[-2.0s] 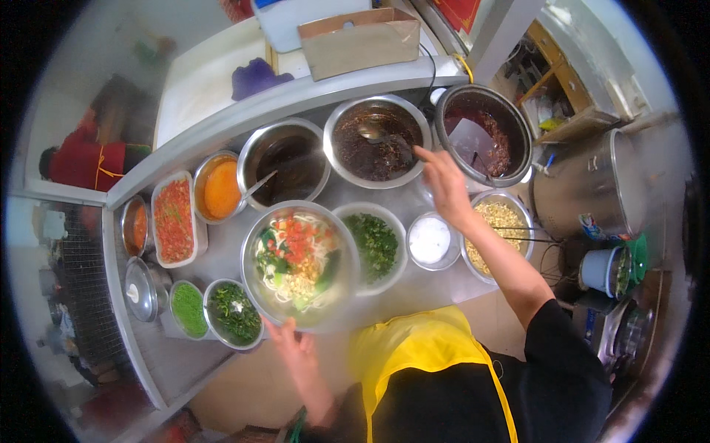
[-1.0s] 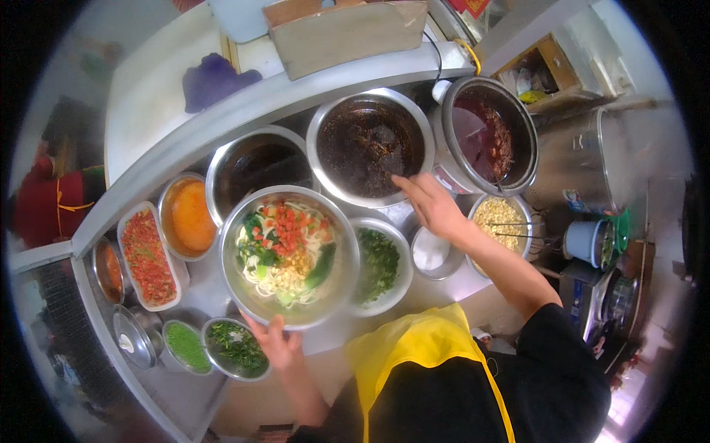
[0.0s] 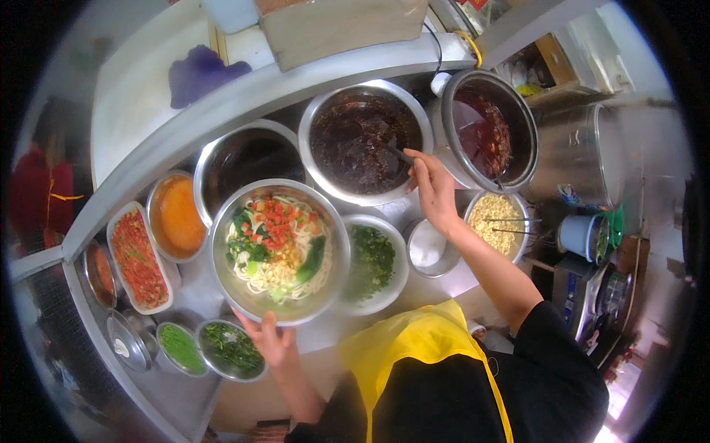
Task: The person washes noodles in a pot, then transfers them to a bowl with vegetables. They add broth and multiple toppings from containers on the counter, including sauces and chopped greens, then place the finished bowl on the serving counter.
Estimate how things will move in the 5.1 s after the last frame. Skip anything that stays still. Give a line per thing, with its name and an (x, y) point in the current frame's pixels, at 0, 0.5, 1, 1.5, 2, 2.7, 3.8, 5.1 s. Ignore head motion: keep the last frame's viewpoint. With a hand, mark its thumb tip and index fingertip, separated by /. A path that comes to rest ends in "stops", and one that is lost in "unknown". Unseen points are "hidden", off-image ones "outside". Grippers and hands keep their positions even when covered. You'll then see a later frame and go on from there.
thin metal chili oil ladle: (397, 153) (403, 162) (382, 167) (381, 156) (387, 151) (379, 182) (360, 303) hidden
meat sauce ladle with gray handle: (497, 183) (497, 183) (497, 183) (497, 183) (497, 183) (497, 183) (497, 183) (450, 205)
left hand: (270, 320)/(249, 299) (269, 316)/(247, 298) (265, 317)/(247, 297) (260, 317)/(252, 303) (259, 317)/(258, 306) (265, 319)/(260, 307) (275, 321)/(237, 294) (270, 318)/(229, 288)
right hand: (417, 163)/(407, 155) (420, 169)/(409, 161) (400, 185)/(390, 171) (396, 175)/(386, 160) (402, 177)/(395, 161) (402, 191)/(389, 181) (441, 351)/(426, 339) (509, 233)/(489, 228)

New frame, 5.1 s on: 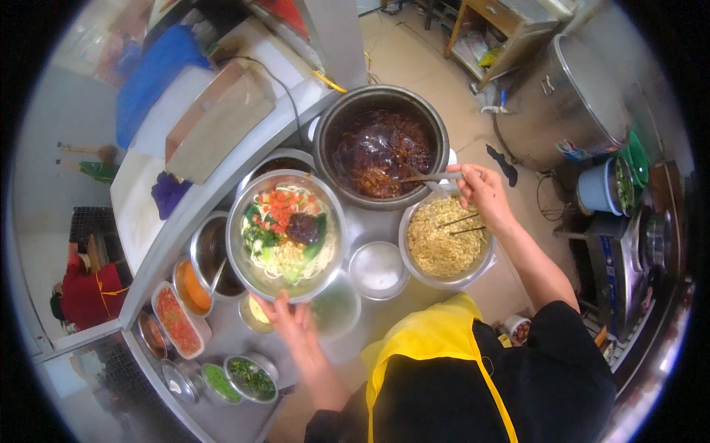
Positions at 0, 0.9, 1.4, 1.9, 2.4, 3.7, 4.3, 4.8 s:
steel bowl of noodles and vegetables: (286, 236) (281, 237) (273, 244) (262, 262) (175, 296) (132, 259) (118, 235) (118, 235)
meat sauce ladle with gray handle: (425, 178) (404, 168) (339, 231) (366, 173) (380, 178) hidden (293, 199) hidden
purple cloth: (170, 193) (170, 193) (170, 193) (170, 193) (170, 193) (156, 206) (161, 203) (161, 203)
left hand: (286, 295)/(254, 282) (291, 288)/(262, 274) (292, 291)/(257, 273) (282, 304)/(251, 287) (203, 328)/(185, 319) (146, 284)/(140, 280) (134, 250)/(138, 255) (249, 351)/(238, 345)
right hand: (464, 165)/(449, 172) (463, 169)/(441, 166) (361, 243)/(333, 238) (429, 207)/(410, 197) (372, 209)/(368, 198) (152, 214)/(155, 216) (163, 229)/(169, 216) (210, 295)/(199, 283)

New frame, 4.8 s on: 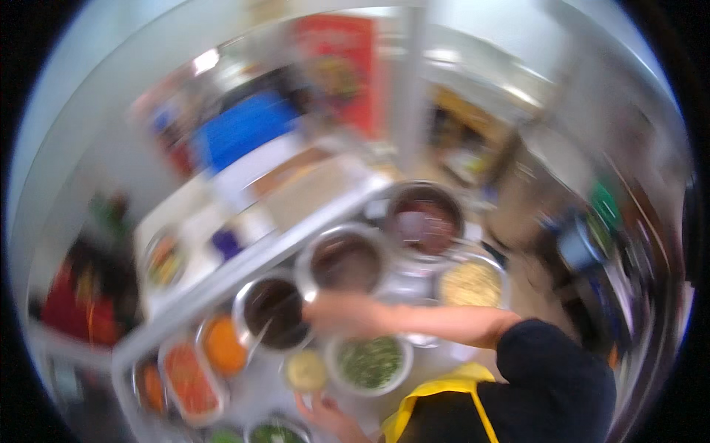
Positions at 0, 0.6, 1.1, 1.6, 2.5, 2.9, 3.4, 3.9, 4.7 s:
large steel stockpot lid: hidden (453, 258) (453, 258) (399, 300) (517, 170) (536, 166) stops
left hand: (317, 396)/(298, 392) (478, 309)/(467, 292) (495, 266)/(483, 258) (398, 296)/(389, 309) (504, 180)/(494, 182) (542, 166)/(536, 166) (514, 98)/(513, 89) (501, 88)/(503, 82) (568, 201)/(571, 200)
right hand: (326, 327)/(314, 316) (523, 365)/(526, 359) (547, 355)/(547, 361) (571, 334)/(569, 339) (555, 196)/(553, 182) (550, 179)/(555, 172) (549, 182)/(555, 175) (549, 175)/(554, 168) (573, 249)/(570, 253)

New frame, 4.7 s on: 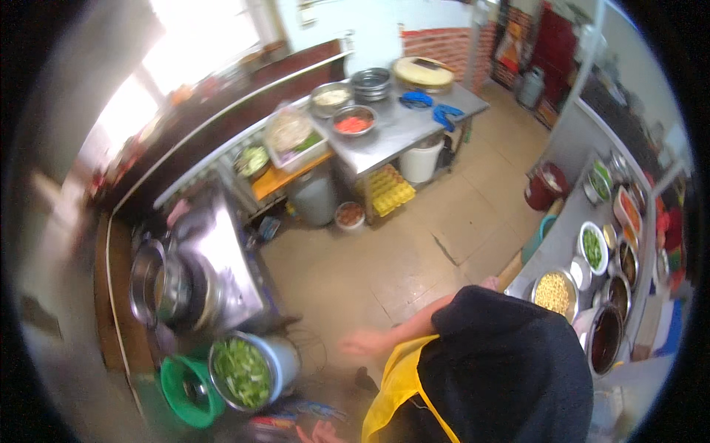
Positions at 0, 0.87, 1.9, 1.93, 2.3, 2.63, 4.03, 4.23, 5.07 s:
blue and gray wiping cloth: (447, 115) (447, 115) (492, 114) (490, 109) (445, 104) (452, 133) (428, 107) (471, 122) (569, 191)
left hand: (319, 432)/(302, 428) (333, 208)/(327, 193) (442, 112)/(441, 107) (446, 109)/(445, 105) (441, 106)/(457, 111) (445, 129)/(447, 140) (418, 114)/(432, 124) (452, 114)/(463, 133) (511, 149)/(513, 157)
right hand: (343, 353)/(343, 349) (476, 223)/(474, 232) (494, 114)/(493, 119) (492, 110)/(491, 115) (460, 99)/(462, 97) (449, 135)/(447, 130) (421, 125)/(429, 115) (469, 140)/(475, 142) (554, 193)/(563, 202)

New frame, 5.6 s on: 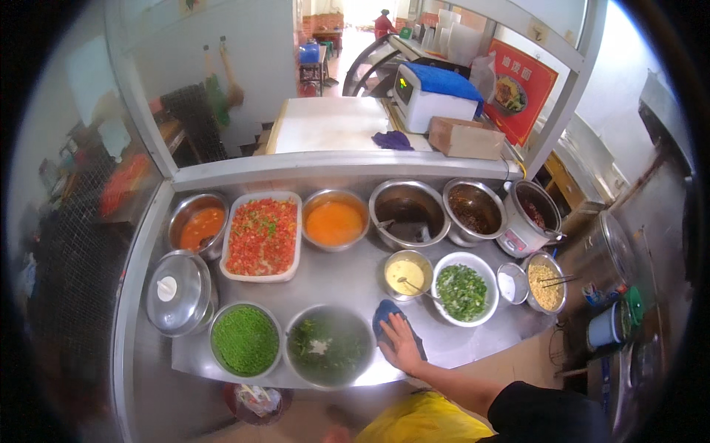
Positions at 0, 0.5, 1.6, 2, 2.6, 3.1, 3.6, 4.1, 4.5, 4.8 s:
blue and gray wiping cloth: (393, 324) (365, 300) (308, 269) (309, 302) (312, 347) (274, 319) (242, 292) (244, 298) (245, 303) (239, 350)
steel bowl of dark leafy greens: (330, 346) (329, 344) (292, 409) (322, 356) (350, 292) stops
steel bowl of finely chopped chives: (245, 340) (245, 340) (245, 340) (245, 340) (245, 340) (245, 340) (245, 340) (245, 340) (254, 363) (231, 423)
left hand: (331, 433)/(336, 427) (320, 394)/(315, 387) outside (301, 409)/(293, 397) (256, 284)/(257, 283) (256, 268)/(253, 257) (267, 272)/(265, 265) (223, 358)/(206, 349) (246, 391)/(248, 387) outside
right hand: (382, 343)/(385, 322) (366, 316)/(369, 306) (300, 290)/(303, 267) (335, 365)/(328, 353) (315, 364)/(313, 342) (271, 277)/(280, 262) (249, 301)/(239, 283) (234, 300)/(218, 275) (249, 319)/(231, 303) (242, 361)/(225, 349)

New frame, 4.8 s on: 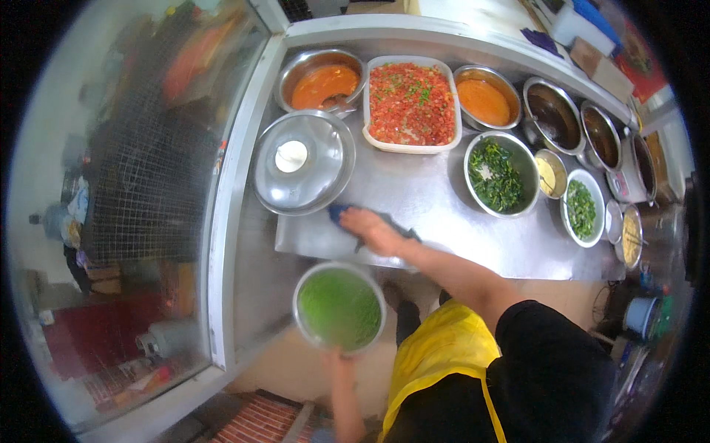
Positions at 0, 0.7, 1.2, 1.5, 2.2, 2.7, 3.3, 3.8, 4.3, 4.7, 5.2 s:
blue and gray wiping cloth: (361, 221) (527, 251) (463, 238) (518, 250) (528, 236) (541, 251) (585, 266) (574, 211) (563, 281) (565, 229) (538, 280)
steel bowl of dark leafy greens: (500, 174) (500, 174) (500, 174) (500, 174) (468, 189) (475, 186) stops
steel bowl of finely chopped chives: (339, 308) (382, 244) (394, 201) stops
white bowl of chopped scallions: (582, 208) (582, 208) (582, 208) (582, 208) (582, 208) (582, 208) (576, 209) (550, 253) (548, 253) (543, 241) (530, 241)
left hand: (341, 348)/(326, 333) (357, 275)/(349, 258) (391, 250)/(390, 244) (452, 214)/(447, 207) (434, 237)/(430, 225) (504, 241)/(501, 238) (544, 224)/(536, 214) (504, 249)/(502, 240) (509, 252)/(506, 244) (510, 241)/(493, 239) (496, 250)/(492, 254)
right hand: (363, 234)/(345, 220) (528, 271)/(531, 254) (466, 257)/(464, 240) (525, 268)/(520, 257) (517, 247)/(527, 223) (541, 278)/(541, 262) (591, 266)/(588, 256) (580, 225)/(577, 212) (559, 295)/(561, 280) (569, 247)/(566, 232) (532, 293)/(535, 278)

